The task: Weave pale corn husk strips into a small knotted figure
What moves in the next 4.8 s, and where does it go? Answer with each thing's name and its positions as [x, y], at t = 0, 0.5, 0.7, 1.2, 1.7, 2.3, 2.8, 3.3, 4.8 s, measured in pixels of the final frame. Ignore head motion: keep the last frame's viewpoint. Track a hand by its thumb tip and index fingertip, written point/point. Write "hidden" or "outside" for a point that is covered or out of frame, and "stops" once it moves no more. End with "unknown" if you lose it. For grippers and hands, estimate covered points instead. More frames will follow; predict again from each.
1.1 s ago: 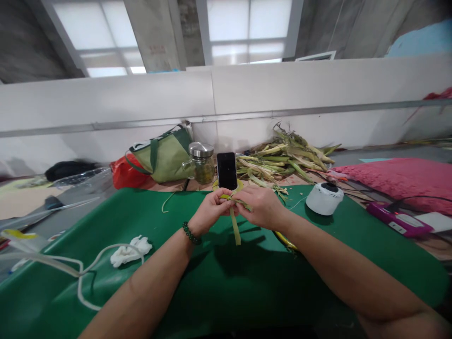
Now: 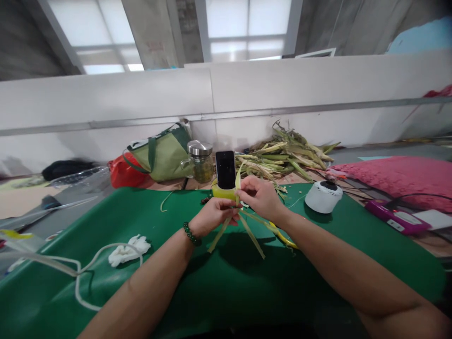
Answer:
pale woven corn husk strips: [237, 204] [227, 214] [227, 204] [224, 201] [230, 195] [235, 206] [232, 204] [223, 200] [219, 195]
left hand: [246, 213]/[242, 212] [241, 206]/[235, 211] [234, 193]/[233, 195] [229, 193]/[233, 199] [231, 203]/[237, 201] [239, 221]/[240, 220] [234, 199]/[235, 206] [223, 189]/[230, 194] [225, 188]/[228, 185]
right hand: [239, 192]/[241, 193] [229, 214]/[224, 219] [231, 209]/[226, 215] [235, 211]/[226, 215] [233, 191]/[237, 194] [233, 204]/[239, 210] [233, 205]/[231, 208] [235, 208]/[226, 212] [232, 210]/[231, 210]

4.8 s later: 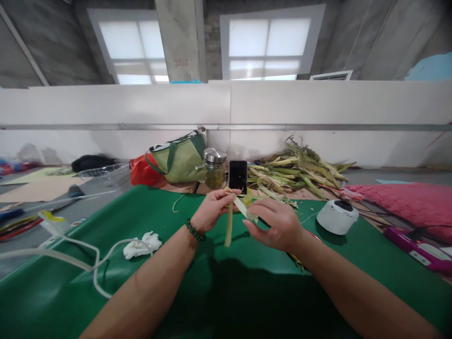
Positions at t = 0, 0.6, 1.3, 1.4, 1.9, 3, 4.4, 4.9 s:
pale woven corn husk strips: [234, 202] [237, 200] [241, 205] [241, 205] [236, 207] [248, 205] [241, 208] [241, 212]
left hand: [240, 195]/[242, 193] [249, 206]/[251, 203] [243, 202]/[244, 203] [244, 202]/[244, 203] [245, 204]/[241, 205] [250, 208]/[249, 213] [245, 214]/[245, 209] [245, 220]/[246, 214]
right hand: [246, 218]/[245, 217] [240, 210]/[244, 221] [251, 199]/[259, 213] [244, 208]/[256, 217] [245, 215]/[242, 213] [244, 203]/[249, 212] [244, 212]/[245, 226] [249, 217]/[258, 226]

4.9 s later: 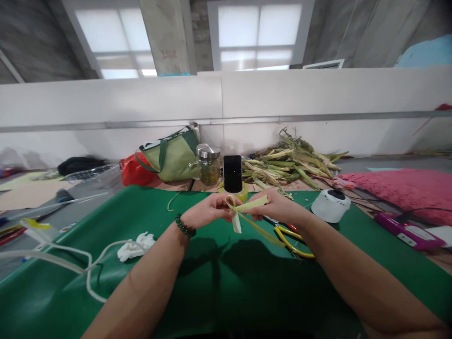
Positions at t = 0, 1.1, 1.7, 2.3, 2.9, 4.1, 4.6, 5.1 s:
left hand: [239, 215]/[241, 208] [239, 212]/[237, 208] [239, 220]/[239, 216] [238, 218]/[235, 213] [232, 207]/[229, 201] [238, 206]/[233, 201] [239, 205]/[234, 200] [244, 209]/[240, 204]
right hand: [244, 212]/[253, 220] [241, 209]/[248, 216] [247, 209]/[256, 218] [250, 213]/[252, 217] [261, 213]/[252, 209] [245, 189]/[249, 189] [242, 198]/[243, 192] [242, 201]/[246, 199]

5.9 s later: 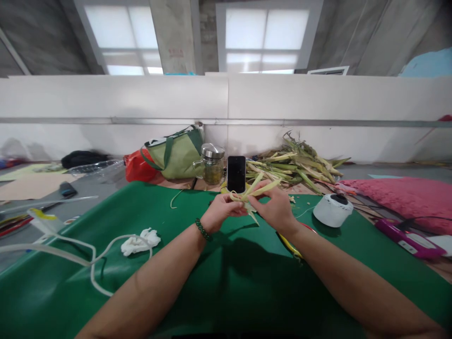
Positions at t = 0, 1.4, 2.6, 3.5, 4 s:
right hand: [249, 196]/[253, 197] [246, 206]/[248, 211] [263, 206]/[254, 207] [244, 213]/[248, 201] [249, 201]/[255, 208]

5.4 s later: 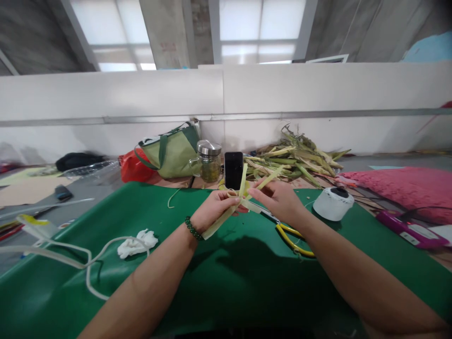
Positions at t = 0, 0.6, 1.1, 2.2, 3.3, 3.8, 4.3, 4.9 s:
pale woven corn husk strips: [242, 199] [241, 200] [242, 203] [241, 200] [236, 196] [235, 198] [233, 194] [242, 193]
left hand: [246, 199]/[244, 202] [247, 199]/[245, 202] [249, 201]/[245, 205] [248, 203]/[245, 207] [239, 193]/[236, 199] [241, 194]/[235, 202] [243, 191]/[236, 199] [249, 198]/[245, 202]
right hand: [249, 189]/[257, 199] [242, 208]/[239, 204] [244, 206]/[242, 203] [242, 203]/[240, 206] [250, 202]/[243, 199] [244, 211]/[240, 212] [237, 208]/[236, 212] [243, 193]/[250, 198]

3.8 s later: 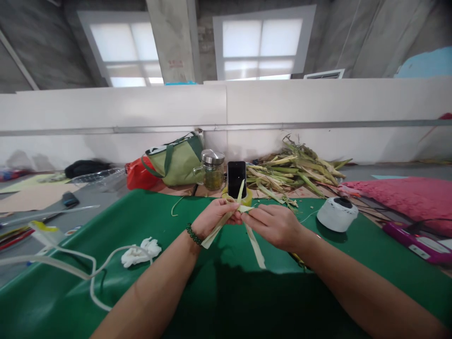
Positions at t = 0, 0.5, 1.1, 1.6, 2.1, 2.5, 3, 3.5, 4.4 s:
pale woven corn husk strips: [239, 207] [237, 203] [246, 202] [244, 206] [242, 204] [245, 204] [246, 206] [246, 207] [257, 214]
left hand: [246, 203]/[240, 211] [248, 201]/[240, 208] [253, 207]/[249, 212] [253, 211]/[246, 214] [249, 213]/[245, 215] [246, 211]/[250, 213] [247, 215]/[253, 216] [247, 209]/[251, 215] [255, 224]/[258, 224]
right hand: [248, 220]/[244, 222] [241, 217]/[240, 221] [247, 202]/[254, 208] [254, 198]/[266, 211] [245, 207]/[240, 210] [246, 206]/[247, 207] [248, 206]/[246, 206] [248, 206]/[247, 208] [256, 204]/[260, 209]

